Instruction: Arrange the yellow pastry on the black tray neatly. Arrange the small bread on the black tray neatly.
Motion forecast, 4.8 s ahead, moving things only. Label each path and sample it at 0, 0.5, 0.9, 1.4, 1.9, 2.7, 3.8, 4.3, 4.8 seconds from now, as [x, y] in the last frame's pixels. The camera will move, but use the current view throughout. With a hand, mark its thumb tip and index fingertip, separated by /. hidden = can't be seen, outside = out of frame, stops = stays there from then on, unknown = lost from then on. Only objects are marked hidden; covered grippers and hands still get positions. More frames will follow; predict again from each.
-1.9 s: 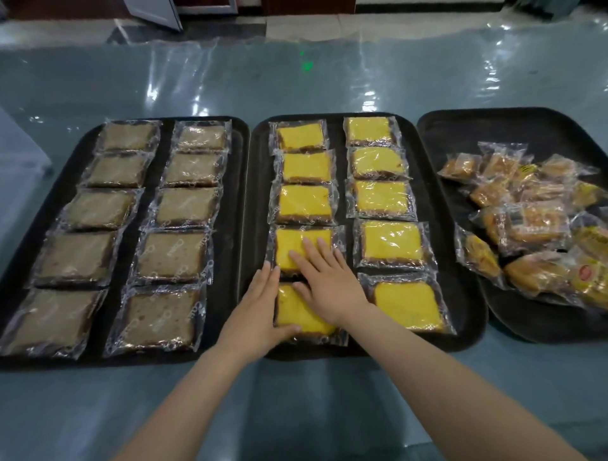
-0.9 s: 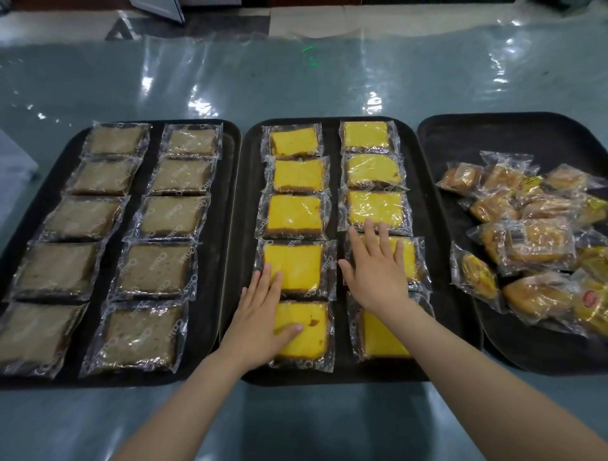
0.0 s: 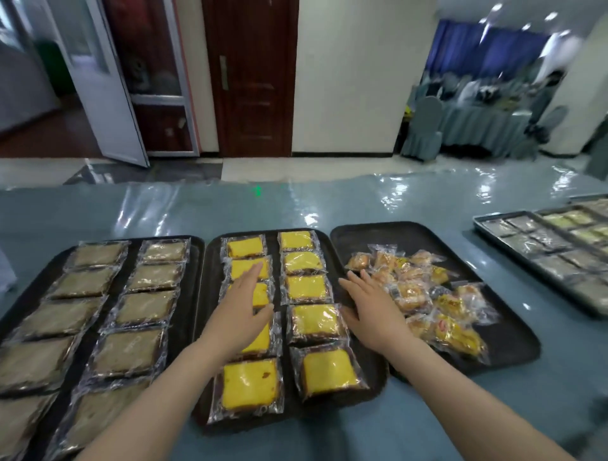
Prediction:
small wrapped bread: [358, 261] [358, 261] [358, 261] [358, 261] [361, 257] [359, 243] [360, 244] [351, 237] [359, 232]
small wrapped bread: [384, 259] [384, 259] [384, 259] [385, 248] [384, 240] [386, 235] [386, 235] [377, 231] [379, 230]
left hand: [274, 301]/[261, 256] [346, 237]/[334, 202] [372, 252]/[359, 230] [362, 258]/[352, 242] [363, 265]/[361, 244] [359, 235]/[353, 232] [362, 236]/[357, 222] [366, 237]/[358, 222] [372, 236]/[361, 220]
right hand: [338, 302]/[339, 273] [426, 252]/[418, 233] [421, 251]/[413, 237] [386, 241]/[390, 240] [379, 253]/[371, 244] [390, 241]/[381, 230] [385, 244]/[380, 225] [377, 242]/[371, 224] [381, 239]/[375, 224]

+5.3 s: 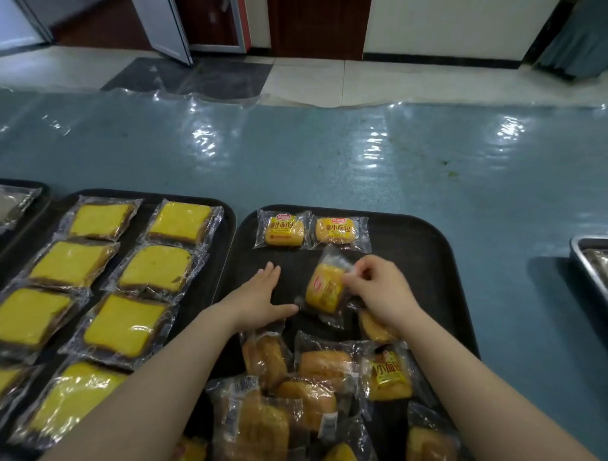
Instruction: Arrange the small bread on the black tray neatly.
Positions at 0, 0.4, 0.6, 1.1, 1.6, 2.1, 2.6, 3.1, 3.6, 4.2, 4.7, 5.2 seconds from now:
small wrapped bread: [326, 287] [391, 271] [371, 261] [346, 262] [414, 249] [399, 243] [396, 236] stops
small wrapped bread: [377, 325] [377, 325] [377, 325] [377, 325] [377, 325] [377, 325] [377, 325] [382, 322] [379, 306] [390, 288] [405, 284] [405, 284]
small wrapped bread: [266, 356] [266, 356] [266, 356] [266, 356] [266, 356] [266, 356] [266, 356] [252, 345] [281, 304] [299, 292] [330, 307] [336, 285]
left hand: [296, 307]/[279, 261] [299, 311]/[280, 264] [301, 274]/[288, 257] [309, 243]/[314, 251] [336, 249]/[341, 233] [346, 257]/[336, 225] [309, 289]/[301, 249] [254, 302]/[250, 314] [250, 272]/[255, 281] [261, 266]/[273, 266] [291, 276]/[302, 276] [341, 295]/[337, 260]
right hand: [343, 275]/[349, 277] [412, 267]/[428, 259] [393, 265]/[402, 249] [372, 278]/[374, 254] [434, 259]/[434, 240] [381, 261]/[382, 233] [370, 283]/[368, 251] [393, 344]/[373, 300] [389, 279]/[395, 271] [383, 302]/[369, 272] [347, 293]/[351, 290] [356, 275]/[346, 280]

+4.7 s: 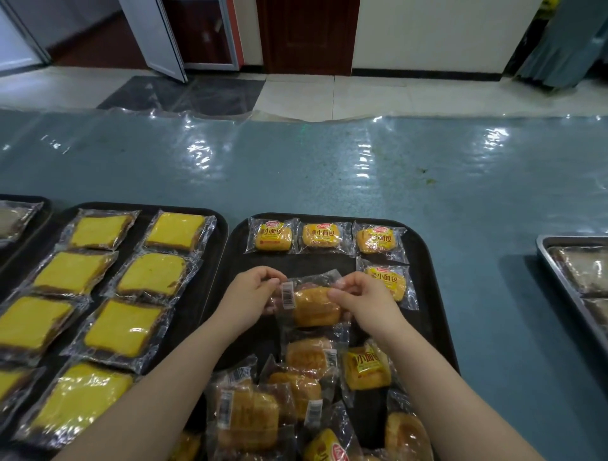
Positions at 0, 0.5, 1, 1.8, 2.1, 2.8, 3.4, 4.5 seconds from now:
small wrapped bread: [313, 304] [318, 283] [308, 288] [321, 276] stops
small wrapped bread: [295, 392] [295, 392] [295, 392] [295, 392] [303, 389] [298, 337] [279, 313] [258, 270]
left hand: [277, 277]/[287, 277] [322, 292]/[318, 260] [285, 277]/[302, 267] [245, 344]/[252, 341] [247, 374]/[249, 362] [271, 338]/[270, 374] [244, 331]/[242, 317] [231, 313]/[239, 306]
right hand: [329, 291]/[333, 288] [335, 273]/[326, 278] [326, 293]/[317, 268] [307, 326]/[311, 312] [328, 374]/[333, 355] [317, 361]/[310, 364] [306, 332]/[309, 325] [298, 311]/[292, 307]

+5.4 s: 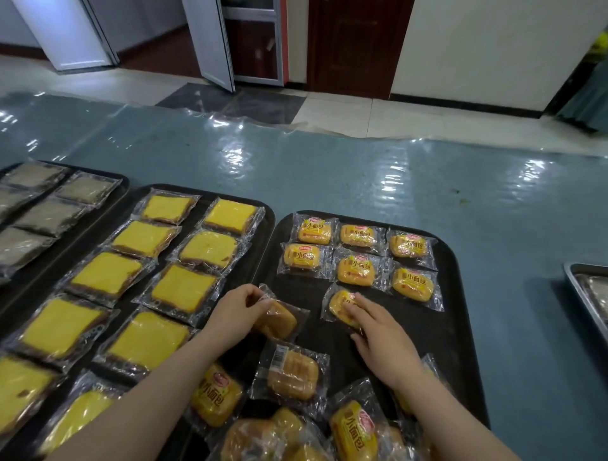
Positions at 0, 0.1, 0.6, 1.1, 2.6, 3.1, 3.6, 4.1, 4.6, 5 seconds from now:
small wrapped bread: [346, 307] [346, 306] [350, 309] hidden hidden hidden [367, 310] [343, 300] [352, 306] [356, 307]
small wrapped bread: [276, 319] [276, 317] [276, 306] [287, 301] [294, 291] [307, 291] [293, 298] [296, 298] [301, 297] [295, 296]
left hand: [271, 298]/[268, 301] [270, 296]/[267, 299] [266, 284]/[264, 286] [261, 270]/[270, 285] [273, 286]/[268, 263] [279, 303]/[275, 292] [261, 293]/[262, 292] [276, 294]/[273, 275] [303, 309]/[303, 275] [261, 344]/[266, 310]
right hand: [349, 331]/[344, 298] [348, 324]/[348, 286] [319, 339]/[318, 302] [307, 307]/[308, 294] [311, 281]/[320, 284] [326, 284]/[331, 290] [309, 291]/[321, 277] [321, 298]/[330, 278] [339, 319]/[347, 294] [296, 378]/[301, 329]

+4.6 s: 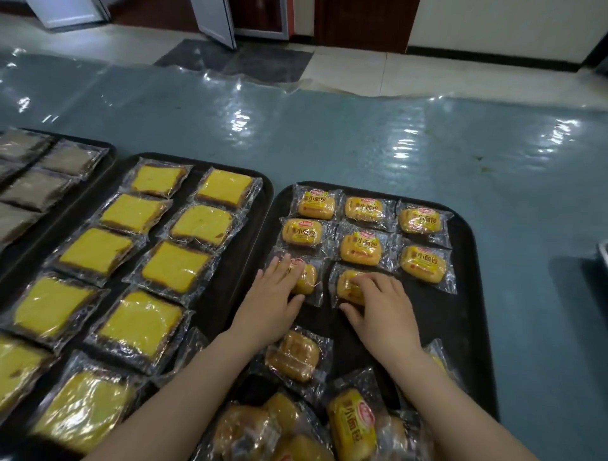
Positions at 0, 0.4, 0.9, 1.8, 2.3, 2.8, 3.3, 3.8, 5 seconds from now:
small wrapped bread: [295, 355] [289, 351] [279, 346] [293, 337] [272, 328] [282, 326] stops
small wrapped bread: [209, 382] [209, 383] [209, 383] [165, 349] [156, 344] [176, 349] [249, 341] [363, 332] [370, 362]
small wrapped bread: [436, 364] [436, 364] [436, 364] [436, 364] [436, 364] [436, 364] [436, 364] [436, 364] [426, 349]
left hand: [301, 290]/[302, 254] [255, 327]/[261, 292] [206, 363]/[195, 314] [139, 328]/[139, 336] [134, 312]/[134, 323] [152, 303]/[159, 330] [194, 314]/[196, 327] [237, 348]/[246, 344] [377, 365]/[376, 351]
right hand: [341, 301]/[350, 274] [293, 362]/[300, 311] [272, 367]/[275, 348] [287, 371]/[285, 328] [228, 330]/[240, 318] [199, 355]/[189, 365] [286, 346]/[275, 352] [395, 327]/[397, 311] [431, 367]/[437, 324]

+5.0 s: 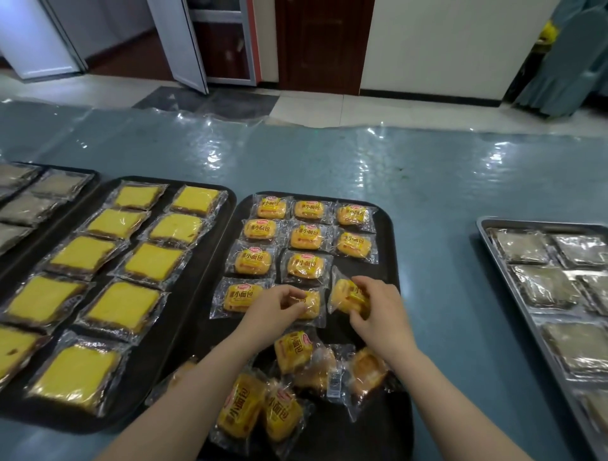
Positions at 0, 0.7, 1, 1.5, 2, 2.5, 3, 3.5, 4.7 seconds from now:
small wrapped bread: [348, 297] [344, 286] [361, 280] [359, 272] stops
small wrapped bread: [367, 371] [367, 371] [367, 371] [367, 371] [365, 373] [378, 376] [373, 364] [357, 341] [357, 307]
left hand: [307, 303]/[307, 295] [316, 288]/[321, 281] [311, 285]/[317, 277] [286, 293]/[293, 287] [303, 339]/[311, 319] [315, 390]/[318, 344] [361, 362]/[356, 335] [340, 325]/[331, 326] [313, 342]/[309, 298]
right hand: [351, 308]/[352, 275] [362, 287]/[368, 275] [382, 285]/[382, 276] [350, 297]/[350, 269] [354, 372]/[352, 342] [383, 388]/[384, 363] [382, 332]/[393, 349] [372, 317]/[372, 327] [339, 324]/[340, 291]

